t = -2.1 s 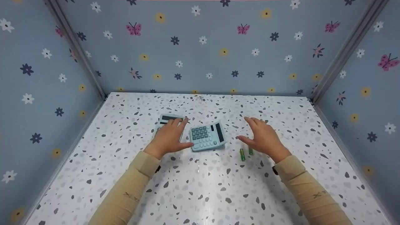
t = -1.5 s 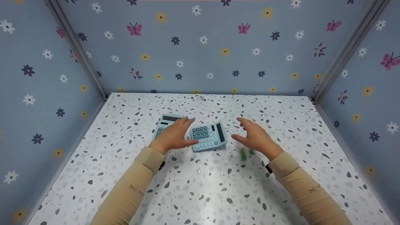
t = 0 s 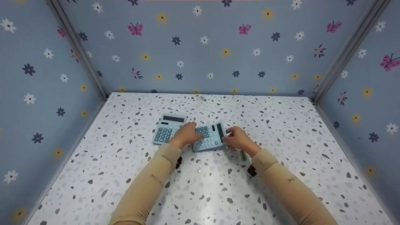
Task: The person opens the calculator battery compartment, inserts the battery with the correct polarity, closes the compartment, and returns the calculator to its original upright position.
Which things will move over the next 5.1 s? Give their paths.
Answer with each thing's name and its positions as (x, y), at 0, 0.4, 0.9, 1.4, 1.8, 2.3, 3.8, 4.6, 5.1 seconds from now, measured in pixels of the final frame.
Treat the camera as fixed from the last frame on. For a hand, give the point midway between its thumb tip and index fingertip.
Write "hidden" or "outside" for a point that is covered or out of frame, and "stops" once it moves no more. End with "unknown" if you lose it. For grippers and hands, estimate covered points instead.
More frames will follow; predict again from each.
right hand: (220, 133) (220, 133) (220, 133) (222, 130) (224, 127) (226, 127) (226, 132) (223, 140) (222, 139)

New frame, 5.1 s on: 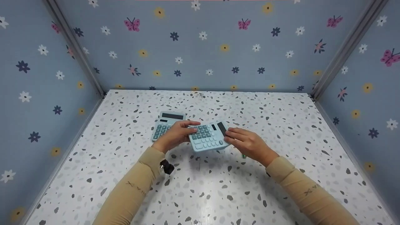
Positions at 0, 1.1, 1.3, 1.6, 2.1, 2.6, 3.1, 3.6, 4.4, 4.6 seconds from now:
light blue calculator: (209, 136) (212, 133) (212, 134) (212, 133) (214, 131) (216, 128) (219, 129) (217, 136) stops
light blue battery cover: hidden hidden hidden hidden (224, 134) (226, 130) (229, 127) (227, 135) stops
right hand: (222, 136) (227, 134) (226, 134) (226, 133) (228, 126) (230, 117) (232, 115) (228, 119) stops

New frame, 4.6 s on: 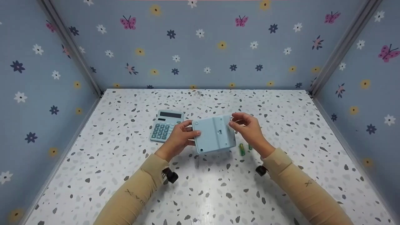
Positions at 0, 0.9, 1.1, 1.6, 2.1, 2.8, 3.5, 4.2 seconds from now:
right hand: (226, 116) (216, 122) (216, 122) (215, 121) (216, 122) (216, 123) stops

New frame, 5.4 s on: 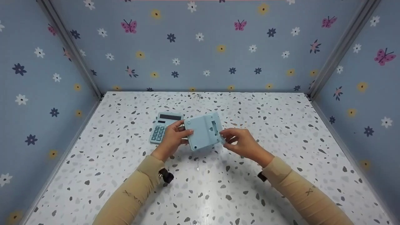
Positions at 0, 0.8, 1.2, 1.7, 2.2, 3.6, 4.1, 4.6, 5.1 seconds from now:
light blue battery cover: (222, 139) (220, 154) (221, 163) (222, 170) (222, 172) (224, 173) stops
right hand: (217, 136) (216, 153) (216, 161) (216, 169) (218, 169) (220, 168) (222, 156) (227, 146) (233, 142)

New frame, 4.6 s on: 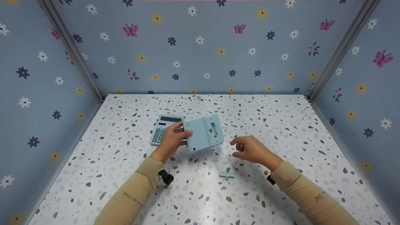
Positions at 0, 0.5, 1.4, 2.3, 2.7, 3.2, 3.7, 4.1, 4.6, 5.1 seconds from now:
green battery: (249, 147) (249, 147) (249, 147) (250, 148) (249, 148) (249, 146) (248, 139) (247, 135) (246, 132) (245, 132)
right hand: (227, 147) (233, 143) (242, 141) (243, 142) (243, 143) (244, 144) (242, 136) (241, 130) (240, 128) (239, 128)

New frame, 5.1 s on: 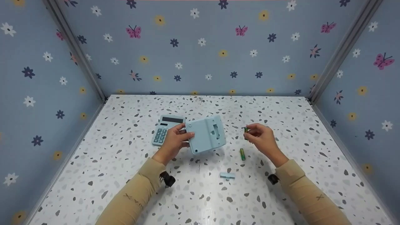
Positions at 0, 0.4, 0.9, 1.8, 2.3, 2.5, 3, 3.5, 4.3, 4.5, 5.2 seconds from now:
green battery: (246, 133) (244, 132) (241, 132) (232, 132) (227, 132) (225, 132) (223, 134) stops
left hand: (190, 126) (190, 126) (190, 126) (192, 127) (193, 127) (193, 128) (195, 128) stops
right hand: (240, 128) (239, 129) (236, 129) (227, 128) (223, 129) (221, 129) (218, 130) (218, 131) (218, 128) (218, 126) (221, 124)

